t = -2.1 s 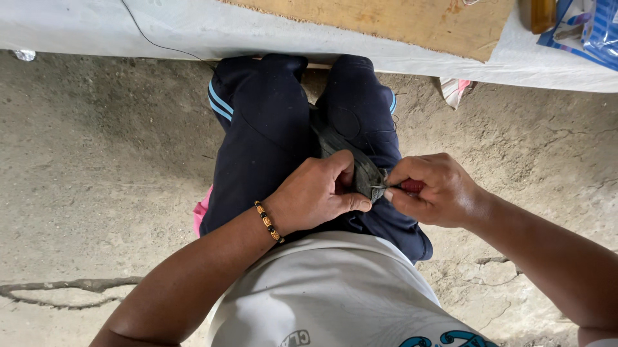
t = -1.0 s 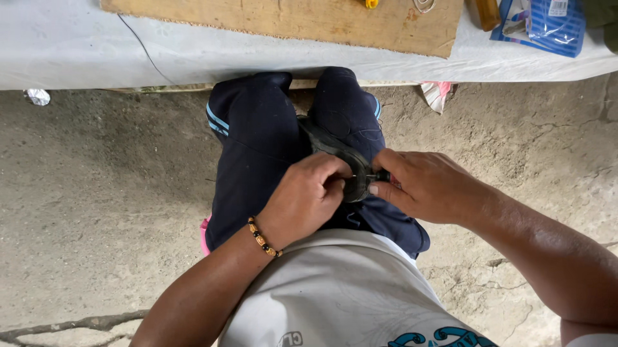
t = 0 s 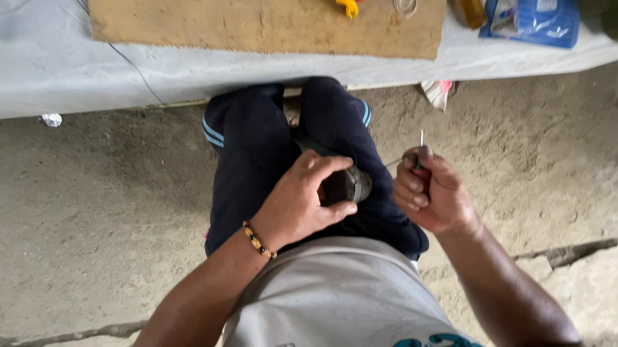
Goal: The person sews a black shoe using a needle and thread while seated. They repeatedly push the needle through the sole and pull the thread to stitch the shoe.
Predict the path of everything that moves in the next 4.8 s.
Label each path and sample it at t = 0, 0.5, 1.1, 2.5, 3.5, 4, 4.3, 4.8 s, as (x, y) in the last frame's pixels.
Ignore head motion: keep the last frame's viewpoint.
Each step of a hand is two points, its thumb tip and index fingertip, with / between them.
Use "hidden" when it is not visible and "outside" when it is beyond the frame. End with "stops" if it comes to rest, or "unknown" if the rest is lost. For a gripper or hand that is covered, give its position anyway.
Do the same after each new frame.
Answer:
black shoe: (343, 181) (334, 175) (325, 177) (332, 179) (344, 188) (331, 200) (327, 188) (327, 188)
red-handled sewing awl: (419, 164) (374, 178) (375, 184) (366, 180) (544, 192) (371, 175) (524, 131) (362, 173)
black thread: (388, 165) (351, 138) (352, 136) (350, 148) (437, 175) (389, 59) (418, 145) (300, 203)
left hand: (352, 205)/(351, 157) (321, 182)/(328, 159) (257, 155)/(251, 128) (322, 191)/(323, 178) (360, 178)/(356, 176) (404, 107)/(403, 100) (326, 154)/(330, 145) (308, 219)/(289, 221)
right hand: (424, 152)/(408, 165) (334, 201)/(368, 176) (357, 193)/(360, 178) (368, 182)/(364, 170) (582, 186)/(527, 181) (357, 180)/(346, 179) (529, 111)/(521, 129) (355, 175)/(332, 157)

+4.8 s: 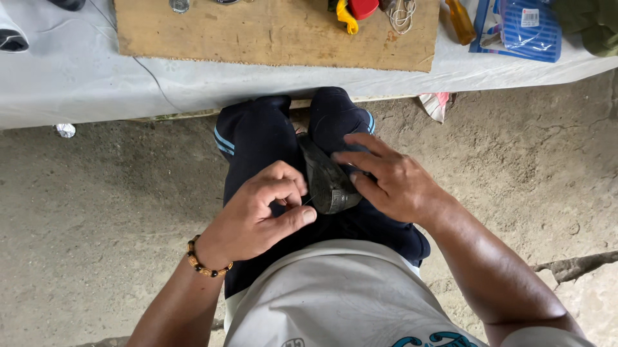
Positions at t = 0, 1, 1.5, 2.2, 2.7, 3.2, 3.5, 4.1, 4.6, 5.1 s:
black shoe: (328, 181) (330, 175) (333, 180) (344, 177) (337, 175) (348, 172) stops
red-handled sewing awl: (365, 173) (366, 183) (385, 171) (389, 171) (392, 172) (387, 185) (387, 183) (386, 179) (381, 186) (377, 184)
black thread: (307, 198) (318, 186) (167, 82) stops
left hand: (314, 214)/(295, 217) (311, 190)/(291, 189) (322, 213)/(312, 160) (337, 208)/(340, 146) (332, 199)/(321, 165) (350, 193)/(334, 180) (352, 192)/(335, 179) (358, 190)/(338, 178) (360, 196)/(342, 184) (363, 195)/(343, 183)
right hand: (358, 175)/(336, 158) (339, 187)/(365, 176) (353, 176)/(360, 177) (358, 192)/(376, 159) (391, 176)/(382, 162) (389, 188)/(373, 175) (388, 184)/(370, 172) (395, 180)/(371, 169) (396, 184)/(370, 179) (386, 184)/(376, 183)

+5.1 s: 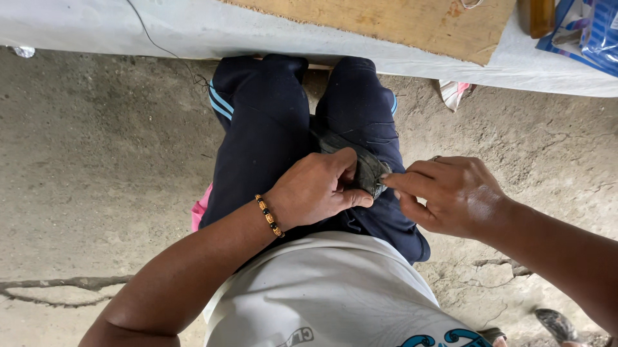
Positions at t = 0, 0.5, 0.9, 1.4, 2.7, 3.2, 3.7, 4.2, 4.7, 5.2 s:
red-handled sewing awl: (390, 186) (390, 184) (392, 182) (411, 175) (399, 172) (400, 171) (396, 174) (410, 171) (418, 180) (417, 180)
black thread: (154, 43) (154, 43) (154, 43) (154, 43) (141, 38) (152, 46) (147, 34) (149, 32) (149, 32) (405, 172)
left hand: (372, 195)/(352, 177) (368, 192)/(350, 175) (365, 191)/(346, 176) (374, 193)/(361, 166) (327, 162)/(339, 147) (362, 197)/(368, 201) (359, 188)/(376, 166) (363, 171)/(376, 160) (374, 199)/(377, 140) (381, 185)/(379, 137)
right hand: (400, 188)/(388, 183) (392, 182)/(388, 182) (386, 183)/(384, 178) (407, 179)/(401, 170) (392, 175)/(405, 176) (389, 176)/(406, 174) (387, 179)/(403, 175) (384, 174)/(412, 171) (384, 176)/(422, 183) (378, 188)/(412, 175)

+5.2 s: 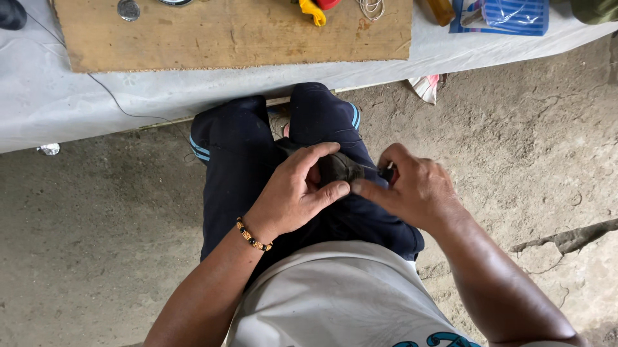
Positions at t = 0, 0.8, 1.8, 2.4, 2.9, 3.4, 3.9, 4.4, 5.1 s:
black shoe: (336, 169) (338, 175) (317, 173) (314, 179) (314, 179) (317, 181) (318, 173) (310, 194) (310, 194)
red-handled sewing awl: (388, 173) (404, 169) (361, 171) (349, 170) (349, 169) (376, 187) (459, 208) (371, 160) (354, 163)
black thread: (367, 168) (384, 166) (292, 177) (284, 173) (281, 177) (346, 176) (387, 153) (338, 102) (294, 192)
left hand: (349, 185)/(338, 144) (352, 187)/(341, 151) (273, 184)/(248, 179) (253, 176)/(234, 148) (238, 174)/(224, 158) (296, 187)/(294, 163) (348, 163)/(344, 160) (327, 115)/(329, 85) (291, 197)/(284, 195)
right hand: (353, 190)/(384, 170) (410, 162)/(398, 164) (332, 188)/(354, 168) (346, 174)/(338, 160) (347, 170)/(339, 162) (376, 178)/(357, 187) (433, 229)/(402, 204) (344, 166)/(340, 164) (343, 163)/(320, 145)

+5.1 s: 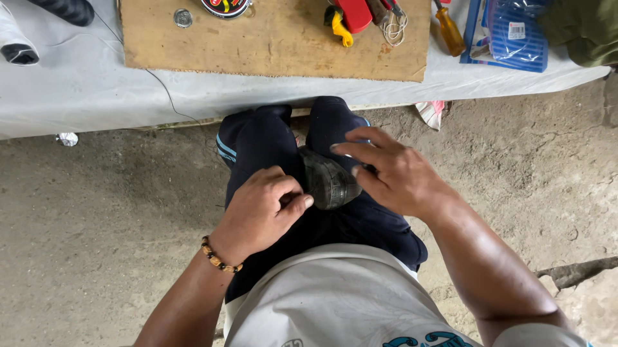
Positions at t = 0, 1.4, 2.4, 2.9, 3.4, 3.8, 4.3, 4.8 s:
black shoe: (330, 181) (327, 178) (344, 180) (337, 182) (343, 175) (345, 178) (345, 177) (353, 176)
red-handled sewing awl: (369, 169) (358, 181) (386, 170) (390, 174) (386, 176) (384, 185) (386, 185) (382, 180)
black thread: (309, 193) (306, 186) (171, 92) stops
left hand: (305, 197)/(299, 196) (295, 190)/(276, 199) (350, 214)/(340, 151) (284, 172)/(273, 153) (345, 191)/(325, 169) (345, 190)/(331, 189) (348, 191)/(331, 187) (361, 192)/(337, 190)
right hand: (358, 168)/(339, 150) (336, 182)/(360, 180) (365, 167)/(367, 148) (386, 180)/(373, 167) (387, 182)/(371, 169) (382, 187)/(364, 171) (379, 189)/(363, 170) (387, 176)/(375, 178)

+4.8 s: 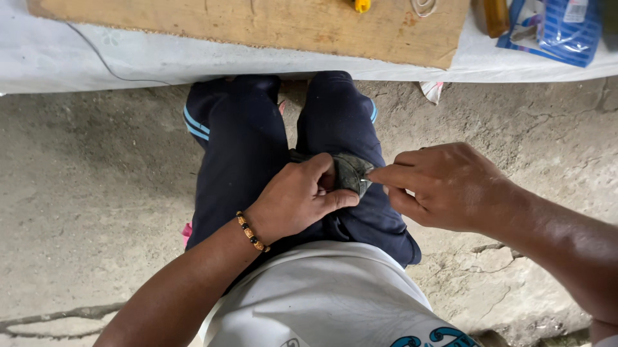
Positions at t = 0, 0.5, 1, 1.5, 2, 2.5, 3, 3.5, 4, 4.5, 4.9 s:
black shoe: (350, 173) (348, 173) (342, 173) (336, 177) (337, 183) (344, 174) (341, 177) (346, 179) (332, 173) (325, 174) (327, 183)
red-handled sewing awl: (384, 185) (376, 183) (372, 180) (376, 174) (371, 177) (377, 173) (374, 184) (423, 174) (375, 175) (365, 172) (366, 168)
black thread: (108, 67) (108, 67) (108, 67) (100, 73) (91, 81) (104, 81) (106, 75) (396, 178) (115, 69) (270, 163) (107, 68)
left hand: (358, 196)/(329, 188) (356, 202)/(329, 186) (355, 195)/(329, 185) (320, 187)/(315, 175) (320, 178)/(331, 174) (332, 180)/(342, 178) (345, 200)/(341, 145) (350, 200)/(348, 148) (319, 181)/(302, 175) (235, 156)/(211, 172) (292, 185)/(296, 155)
right hand: (390, 182)/(376, 182) (379, 182)/(369, 180) (369, 184)/(369, 182) (370, 185)/(371, 168) (366, 185)/(380, 178) (358, 187)/(394, 173) (358, 186)/(361, 188) (423, 164)/(411, 170) (334, 189)/(367, 173) (335, 184)/(360, 168) (363, 168)/(358, 155)

